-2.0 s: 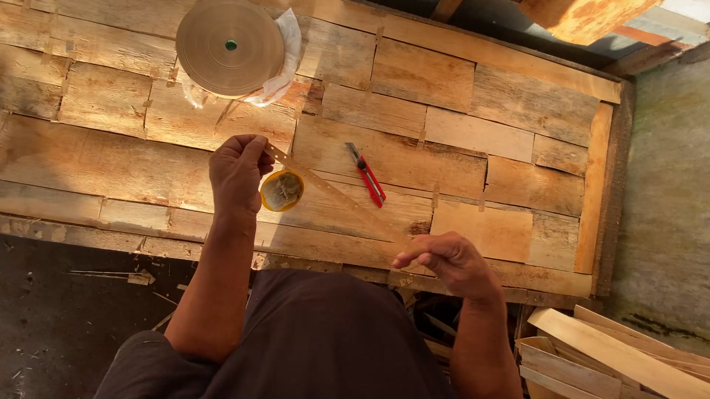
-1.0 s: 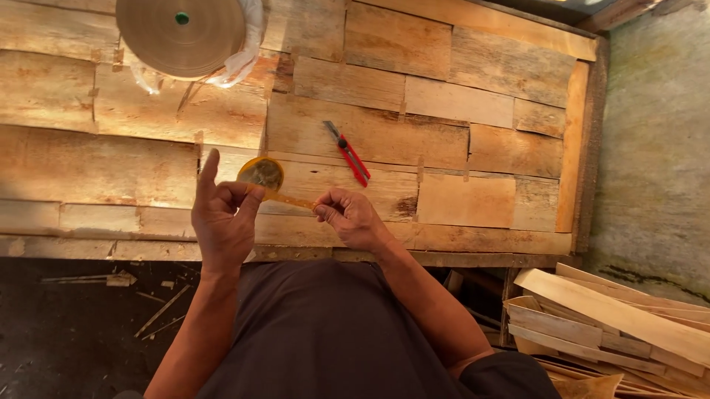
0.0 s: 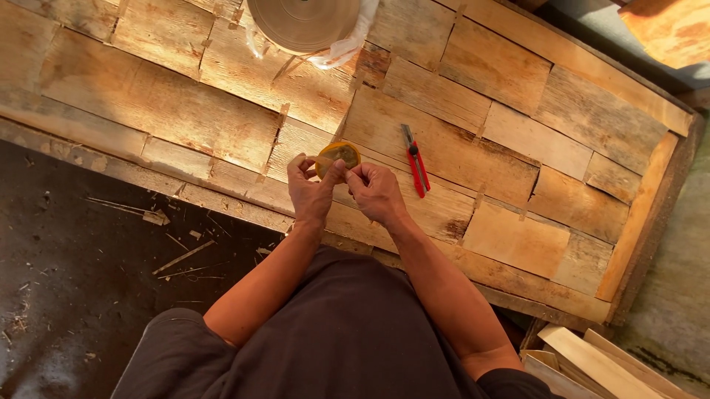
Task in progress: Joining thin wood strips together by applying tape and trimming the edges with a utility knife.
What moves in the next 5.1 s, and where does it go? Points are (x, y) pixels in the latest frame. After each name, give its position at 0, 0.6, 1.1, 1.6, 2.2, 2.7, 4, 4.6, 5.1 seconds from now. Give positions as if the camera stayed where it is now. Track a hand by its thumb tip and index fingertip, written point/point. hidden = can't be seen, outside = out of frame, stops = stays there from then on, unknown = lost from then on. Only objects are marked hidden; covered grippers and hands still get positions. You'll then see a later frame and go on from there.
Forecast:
strip of brown perforated paper tape: (330, 163) (369, 174) (341, 167) (352, 146) (329, 156) (295, 178) (370, 269) (446, 264) (482, 232)
left hand: (339, 161)/(308, 153) (322, 154)/(295, 149) (323, 176)/(316, 166) (318, 174)/(318, 173) (309, 169)/(302, 166) (250, 195)/(235, 185) (378, 289)/(367, 249) (461, 277)/(493, 186) (479, 232)/(479, 228)
right hand: (346, 172)/(347, 184) (415, 192)/(416, 203) (370, 171)/(375, 184) (385, 115)/(401, 92) (326, 193)/(310, 158) (329, 184)/(313, 158) (356, 281)/(364, 235) (422, 259)/(449, 228) (474, 243)/(494, 231)

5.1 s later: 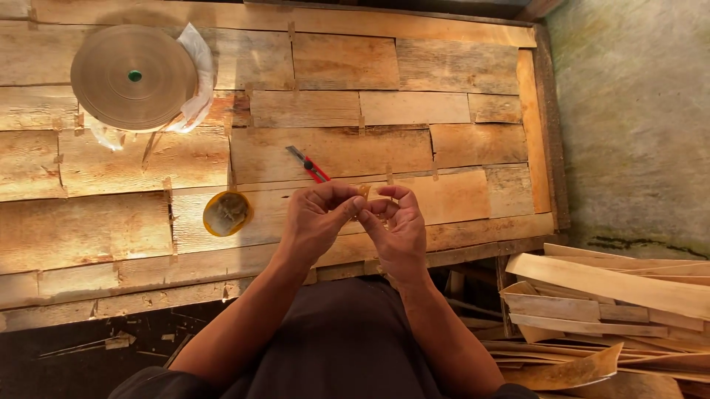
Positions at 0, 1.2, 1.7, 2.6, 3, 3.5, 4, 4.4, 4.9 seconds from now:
strip of brown perforated paper tape: (364, 197) (432, 166) (434, 163) (441, 156) (431, 141) (425, 137) (426, 136) (426, 131) (424, 130)
left hand: (359, 199)/(361, 195) (435, 175)/(435, 178) (434, 161)/(433, 164) (434, 139)/(436, 143) (424, 134)/(426, 139) stops
right hand: (360, 210)/(377, 190) (431, 128)/(426, 116) (430, 125)/(424, 117) (436, 128)/(440, 129) (428, 123)/(432, 124) (423, 119)/(428, 121) (423, 118)/(428, 121) (422, 120)/(434, 118) (418, 119)/(434, 119)

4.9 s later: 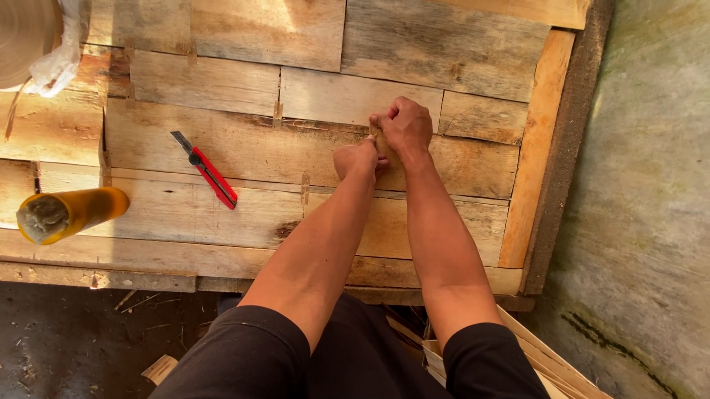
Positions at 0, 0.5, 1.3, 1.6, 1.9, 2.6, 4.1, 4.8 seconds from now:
strip of brown perforated paper tape: (375, 135) (373, 135) (360, 175) (286, 224) (223, 225) (269, 212) (331, 140) outside
left hand: (372, 137)/(373, 151) (375, 141)/(378, 148) (360, 181)/(362, 183) (274, 199)/(277, 192) (232, 229)/(233, 229) (213, 200)/(268, 209) (327, 143)/(331, 143) (368, 4)/(364, 18)
right hand: (372, 117)/(393, 122) (370, 137)/(391, 120) (364, 140)/(387, 112) (384, 86)/(383, 98) (382, 84)/(370, 89) (273, 203)/(261, 191) (335, 136)/(347, 136) outside

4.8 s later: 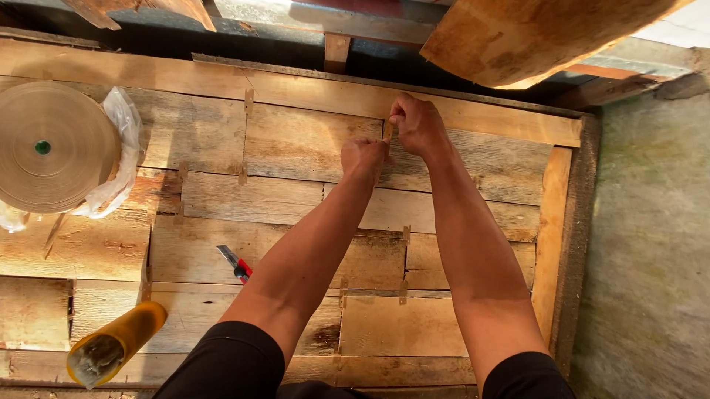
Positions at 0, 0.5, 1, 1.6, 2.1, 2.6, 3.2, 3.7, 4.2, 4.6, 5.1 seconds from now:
strip of brown perforated paper tape: (387, 135) (386, 141) (395, 172) (465, 251) (426, 242) (428, 258) (400, 271) (375, 208) (384, 184) stops
left hand: (389, 140)/(386, 150) (388, 137)/(385, 150) (364, 146)/(361, 149) (388, 171)/(376, 135) (384, 174)/(377, 140) (379, 168)/(377, 142) (377, 159)/(371, 154) (381, 160)/(383, 130) (379, 161)/(378, 136) stops
right hand: (393, 117)/(397, 116) (393, 113)/(398, 113) (421, 160)/(421, 168) (461, 254)/(474, 261) (457, 249)/(469, 253) (455, 257)/(466, 261) (428, 282)/(439, 278) (402, 173)/(407, 181) (384, 123)/(388, 120) stops

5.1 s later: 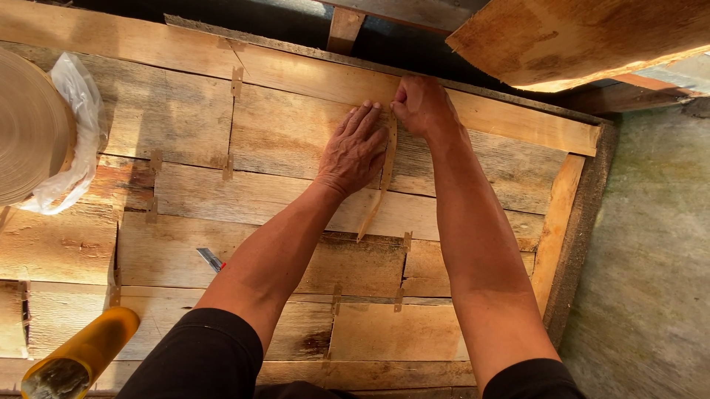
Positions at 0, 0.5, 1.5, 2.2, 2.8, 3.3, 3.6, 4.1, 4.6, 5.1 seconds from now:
strip of brown perforated paper tape: (386, 174) (383, 174) (380, 175) (376, 173) (351, 141) (338, 171) (341, 169) (337, 166) (357, 184) (378, 282)
left hand: (384, 149)/(386, 126) (381, 150)/(390, 124) (378, 149)/(386, 130) (377, 138)/(386, 124) (344, 103)/(354, 99) (328, 143)/(339, 132) (329, 144)/(341, 133) (342, 142)/(340, 135) (366, 181)/(353, 138) (389, 291)/(393, 229)
right hand: (394, 106)/(400, 103) (393, 106)/(400, 103) (390, 98)/(413, 91) (380, 124)/(408, 94) (379, 120)/(402, 91) (384, 135)/(401, 103) (423, 72)/(415, 85) (444, 52)/(426, 62) (393, 193)/(395, 185) (402, 272)/(417, 245)

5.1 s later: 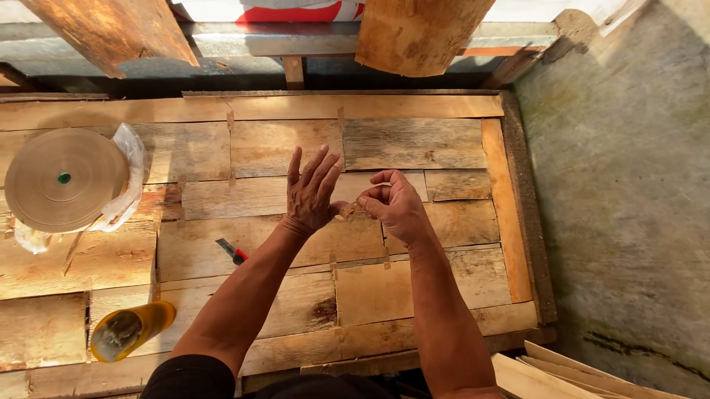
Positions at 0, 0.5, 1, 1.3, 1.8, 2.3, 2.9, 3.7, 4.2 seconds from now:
strip of brown perforated paper tape: (347, 208) (352, 224) (361, 224) (362, 201) (351, 181) (345, 177) (347, 175) (344, 179) (339, 180)
left hand: (353, 208)/(342, 160) (356, 214)/(337, 169) (338, 200)/(348, 191) (357, 211)/(360, 208) (354, 186)/(352, 188) (345, 179)/(346, 186) stops
right hand: (362, 197)/(372, 182) (356, 229)/(372, 235) (370, 210)/(385, 202) (364, 185)/(374, 174) (348, 164)/(350, 152) (341, 156)/(343, 149) (342, 160)/(344, 149) (342, 166)/(360, 150) (340, 178)/(356, 149)

